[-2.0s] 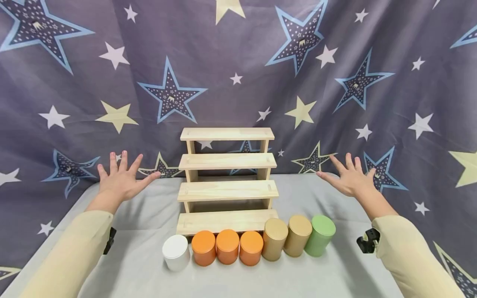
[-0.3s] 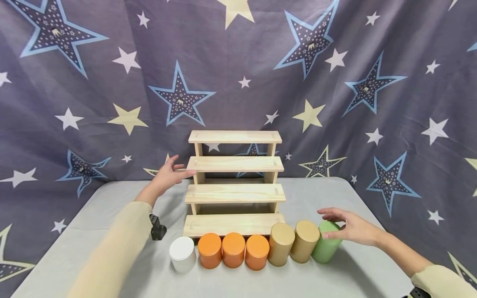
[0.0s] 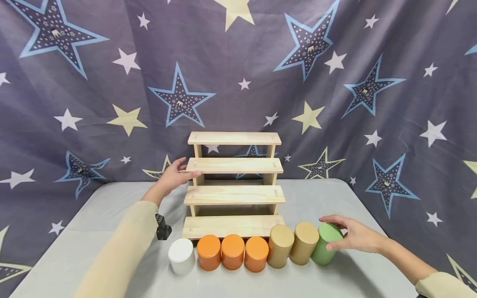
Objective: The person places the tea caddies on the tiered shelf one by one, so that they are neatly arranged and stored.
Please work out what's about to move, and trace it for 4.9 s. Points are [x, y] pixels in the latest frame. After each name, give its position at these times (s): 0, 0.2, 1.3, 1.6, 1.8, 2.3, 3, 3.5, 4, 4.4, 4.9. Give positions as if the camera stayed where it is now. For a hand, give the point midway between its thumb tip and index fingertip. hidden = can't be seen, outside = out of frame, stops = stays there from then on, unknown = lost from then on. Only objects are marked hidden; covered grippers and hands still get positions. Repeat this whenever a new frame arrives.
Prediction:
green cylindrical tea caddy: [326, 243] [327, 244] [326, 243] [326, 243] [328, 240] [330, 226] [326, 203] [315, 185] [300, 177] [287, 173] [276, 166]
right hand: [318, 232] [319, 233] [319, 235] [319, 234] [320, 229] [323, 216] [322, 191] [310, 174] [296, 164] [283, 160] [271, 153]

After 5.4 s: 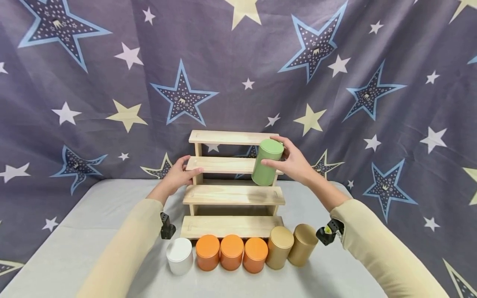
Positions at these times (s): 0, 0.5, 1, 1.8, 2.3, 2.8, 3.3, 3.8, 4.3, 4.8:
green cylindrical tea caddy: [267, 162] [257, 156] [245, 153] [230, 150] [220, 149] [216, 149] stops
right hand: [262, 148] [251, 142] [238, 139] [223, 136] [213, 134] [209, 134] [209, 133] [210, 135] [210, 135] [211, 141]

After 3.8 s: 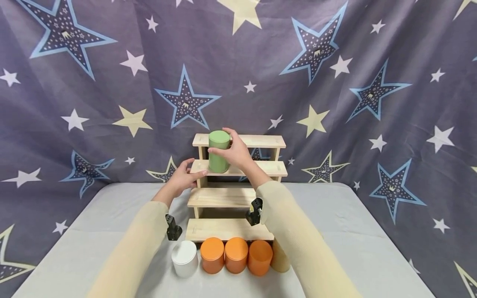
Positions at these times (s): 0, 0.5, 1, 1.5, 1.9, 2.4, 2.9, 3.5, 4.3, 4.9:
right hand: [213, 138] [213, 138] [213, 143] [214, 143] [214, 143] [220, 144] [228, 145] [238, 150] [250, 165] [264, 181]

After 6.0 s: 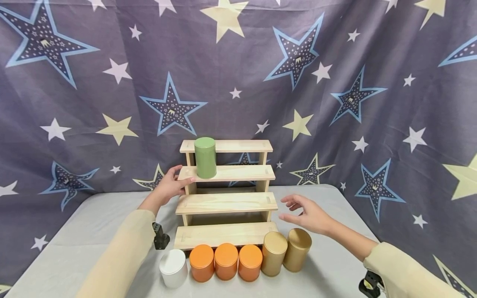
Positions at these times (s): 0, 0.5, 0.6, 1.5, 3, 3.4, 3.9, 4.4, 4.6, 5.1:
gold cylindrical tea caddy: [297, 250] [297, 250] [297, 250] [297, 250] [294, 250] [293, 251] [295, 249] [297, 241] [297, 238] [299, 228]
right hand: [276, 208] [285, 215] [287, 217] [296, 235] [289, 243] [290, 243] [293, 238] [296, 228] [296, 224] [299, 213]

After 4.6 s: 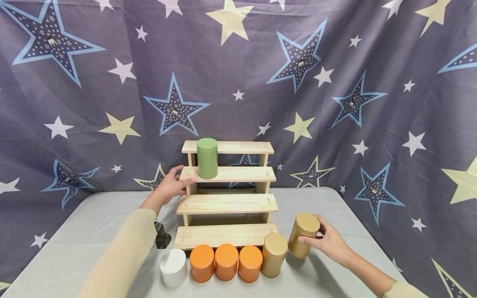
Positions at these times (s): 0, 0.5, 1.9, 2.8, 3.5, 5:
gold cylindrical tea caddy: [303, 236] [305, 225] [290, 197] [280, 184] [276, 178] [257, 166]
right hand: [297, 226] [299, 214] [285, 187] [275, 173] [270, 166] [250, 155]

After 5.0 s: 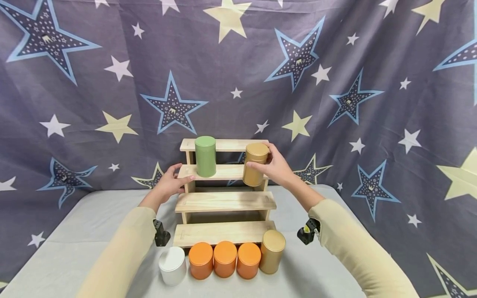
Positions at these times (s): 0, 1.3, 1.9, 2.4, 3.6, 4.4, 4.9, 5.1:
gold cylindrical tea caddy: [255, 165] [243, 156] [236, 155] [235, 155] stops
right hand: [248, 153] [237, 144] [231, 144] stops

